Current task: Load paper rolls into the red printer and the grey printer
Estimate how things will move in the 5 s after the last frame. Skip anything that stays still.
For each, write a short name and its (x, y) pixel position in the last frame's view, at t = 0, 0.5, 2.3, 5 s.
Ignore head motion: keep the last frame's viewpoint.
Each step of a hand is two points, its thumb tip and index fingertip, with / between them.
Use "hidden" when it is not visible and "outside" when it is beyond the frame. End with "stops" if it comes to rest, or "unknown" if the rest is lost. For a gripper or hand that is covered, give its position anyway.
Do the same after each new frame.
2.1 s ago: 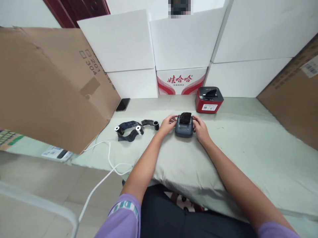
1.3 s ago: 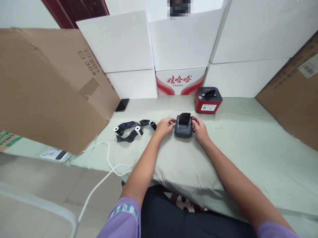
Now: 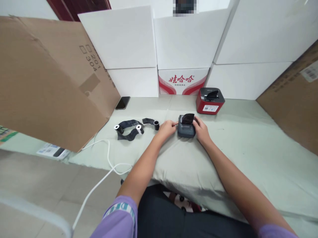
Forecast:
right hand: (193, 120)/(192, 116) (199, 120)/(194, 121) (190, 122)/(189, 119) (144, 120)/(141, 118)

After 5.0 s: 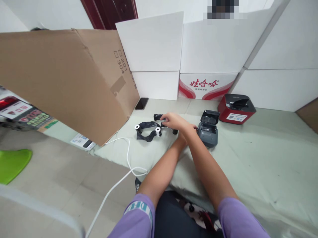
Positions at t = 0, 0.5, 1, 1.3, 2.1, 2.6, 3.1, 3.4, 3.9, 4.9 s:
paper roll with black tail: (158, 131) (159, 122) (168, 112) (173, 110) (212, 125) (208, 126) (207, 130) hidden hidden hidden
right hand: (164, 123)/(160, 121) (161, 123)/(153, 121) (168, 113)/(164, 108) (171, 112)/(170, 107) (211, 125)/(211, 121) (208, 125)/(206, 119) (217, 121)/(217, 115) (213, 127)/(213, 123) (210, 129)/(211, 120) (210, 130)/(211, 119)

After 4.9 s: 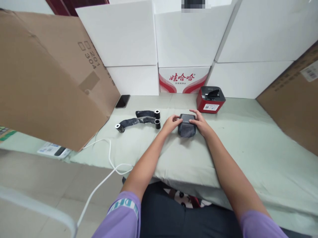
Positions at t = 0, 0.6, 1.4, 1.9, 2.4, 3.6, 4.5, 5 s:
grey portable printer: (187, 126) (187, 125) (187, 126) (187, 124) (210, 116) (228, 121) (231, 123) (231, 123)
red printer: (211, 100) (211, 100) (211, 100) (211, 100) (211, 100) (211, 100) (209, 99) (190, 123)
right hand: (189, 121)/(189, 111) (189, 121)/(191, 111) (195, 129)/(193, 115) (181, 128)/(198, 114) (200, 123)/(226, 110) (225, 121)/(260, 113) (210, 105)/(211, 100) (193, 131)/(194, 121)

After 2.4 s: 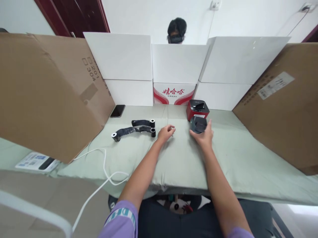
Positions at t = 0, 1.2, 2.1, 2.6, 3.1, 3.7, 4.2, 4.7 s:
grey portable printer: (198, 125) (212, 129) (214, 130) stops
red printer: (198, 110) (198, 110) (197, 110) (183, 130) (182, 132) stops
right hand: (190, 131)/(210, 119) (210, 129)/(234, 122) (197, 116)/(198, 111) (185, 138)/(186, 129) (191, 121)/(188, 120) stops

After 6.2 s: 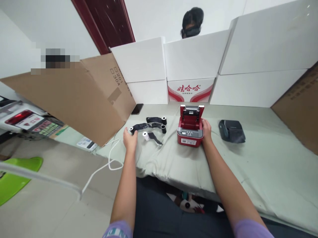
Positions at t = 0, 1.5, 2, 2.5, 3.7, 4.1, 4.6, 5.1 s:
paper roll with long black tail: (132, 130) (189, 127) (186, 132) (187, 133) hidden hidden hidden hidden
white paper roll with black tail: (146, 136) (146, 136) (146, 136) (146, 136) (146, 136) (140, 142) (143, 141) (146, 132)
left hand: (136, 131)/(128, 127) (192, 123)/(195, 123) (184, 138)/(193, 131) (190, 137)/(189, 133) (182, 127)/(181, 115) (159, 134)/(159, 128) (145, 143)/(147, 137) (149, 131)/(145, 127)
right hand: (203, 120)/(199, 119) (202, 119)/(202, 113) (201, 119)/(200, 112) (206, 117)/(201, 113) (198, 126)/(198, 117) (199, 122)/(198, 118) stops

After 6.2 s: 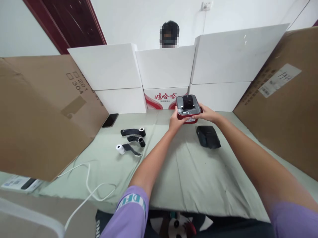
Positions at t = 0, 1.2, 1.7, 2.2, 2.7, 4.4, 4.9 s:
grey portable printer: (208, 137) (173, 144) (173, 146) (173, 146) (173, 146) (174, 139) (172, 141)
red printer: (188, 109) (193, 116) stops
paper roll with black tail: hidden hidden hidden hidden hidden (124, 127) (117, 136)
left hand: (190, 117)/(178, 104) (166, 138)/(169, 133) (165, 139)/(169, 134) (165, 141)/(168, 132) (165, 141)/(167, 132) stops
right hand: (191, 118)/(189, 105) (164, 142)/(174, 136) (183, 131)/(181, 129) (185, 132)/(184, 133) (187, 133)/(183, 133) (122, 133)/(120, 122) (117, 137)/(112, 134)

